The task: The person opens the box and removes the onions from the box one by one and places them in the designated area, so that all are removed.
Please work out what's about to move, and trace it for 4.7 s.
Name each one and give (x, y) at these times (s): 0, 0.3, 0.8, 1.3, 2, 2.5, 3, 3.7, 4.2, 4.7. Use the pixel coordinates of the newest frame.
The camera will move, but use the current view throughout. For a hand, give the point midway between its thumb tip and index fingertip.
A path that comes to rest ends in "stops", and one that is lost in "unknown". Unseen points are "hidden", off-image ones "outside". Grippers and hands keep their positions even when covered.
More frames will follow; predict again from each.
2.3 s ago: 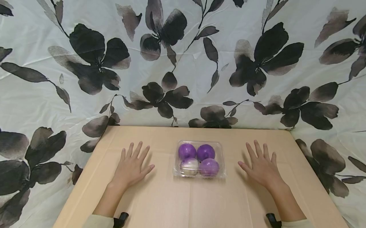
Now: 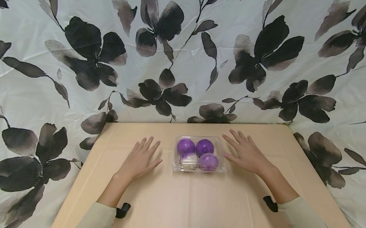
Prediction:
left hand: (159, 152) (161, 152) (165, 154) (167, 161) (167, 166) (171, 164) (172, 162) (170, 165) stops
right hand: (224, 145) (216, 147) (202, 153) (185, 165) (174, 170) (178, 167) (177, 165) stops

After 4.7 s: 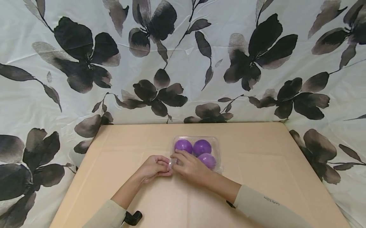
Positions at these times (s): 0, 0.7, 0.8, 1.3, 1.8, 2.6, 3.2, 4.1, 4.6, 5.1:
clear plastic clamshell box: (196, 155) (195, 156) (195, 156) (195, 155) (196, 155) (196, 150) (195, 148) (196, 147) (196, 152) (195, 153)
left hand: (169, 168) (167, 169) (167, 169) (166, 170) (167, 170) (167, 171) (167, 172) (167, 175) stops
right hand: (174, 168) (172, 163) (171, 162) (174, 154) (181, 144) (208, 128) (216, 116) (218, 123) (215, 129) (214, 132)

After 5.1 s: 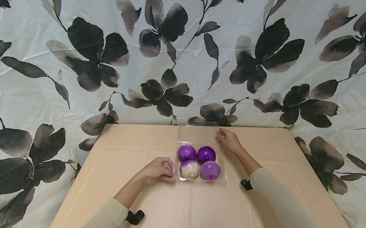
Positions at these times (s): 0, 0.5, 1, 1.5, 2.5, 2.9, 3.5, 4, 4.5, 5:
clear plastic clamshell box: (200, 152) (201, 151) (202, 149) (201, 149) (201, 151) (201, 151) (201, 151) (204, 144) (204, 145) (203, 148)
light purple onion: (210, 170) (210, 170) (210, 170) (210, 170) (210, 170) (211, 167) (211, 167) (218, 157) (223, 150) (229, 145)
left hand: (172, 174) (174, 172) (175, 170) (175, 170) (174, 172) (174, 172) (174, 172) (179, 166) (179, 166) (178, 169)
right hand: (218, 132) (219, 130) (222, 129) (219, 143) (209, 171) (206, 172) (207, 172) (212, 163) (218, 154) (225, 147)

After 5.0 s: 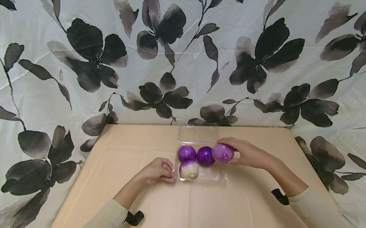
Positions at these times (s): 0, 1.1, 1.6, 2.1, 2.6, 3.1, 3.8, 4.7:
light purple onion: (223, 153) (244, 133) (243, 127) (244, 127) (242, 130) stops
right hand: (222, 154) (244, 133) (244, 127) (244, 126) (242, 129) stops

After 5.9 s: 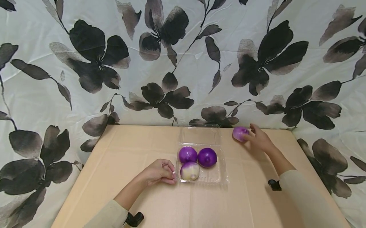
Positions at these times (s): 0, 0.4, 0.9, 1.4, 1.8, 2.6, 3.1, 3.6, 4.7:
dark purple onion: (207, 157) (207, 157) (207, 157) (207, 157) (207, 157) (206, 161) (205, 161) (207, 160) (218, 149)
right hand: (247, 129) (247, 125) (235, 134) (215, 148) (205, 159) (202, 162) (201, 164) (203, 162) (214, 152)

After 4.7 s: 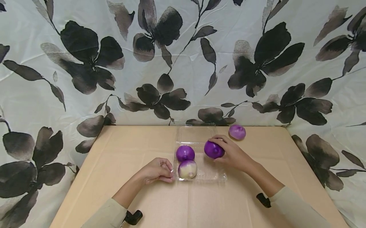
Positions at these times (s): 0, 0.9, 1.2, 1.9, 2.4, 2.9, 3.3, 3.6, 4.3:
dark purple onion: (214, 149) (232, 136) (245, 128) (260, 120) (262, 124) (262, 129) (260, 132) stops
right hand: (211, 152) (230, 137) (243, 129) (259, 120) (262, 122) (263, 128) (261, 131) stops

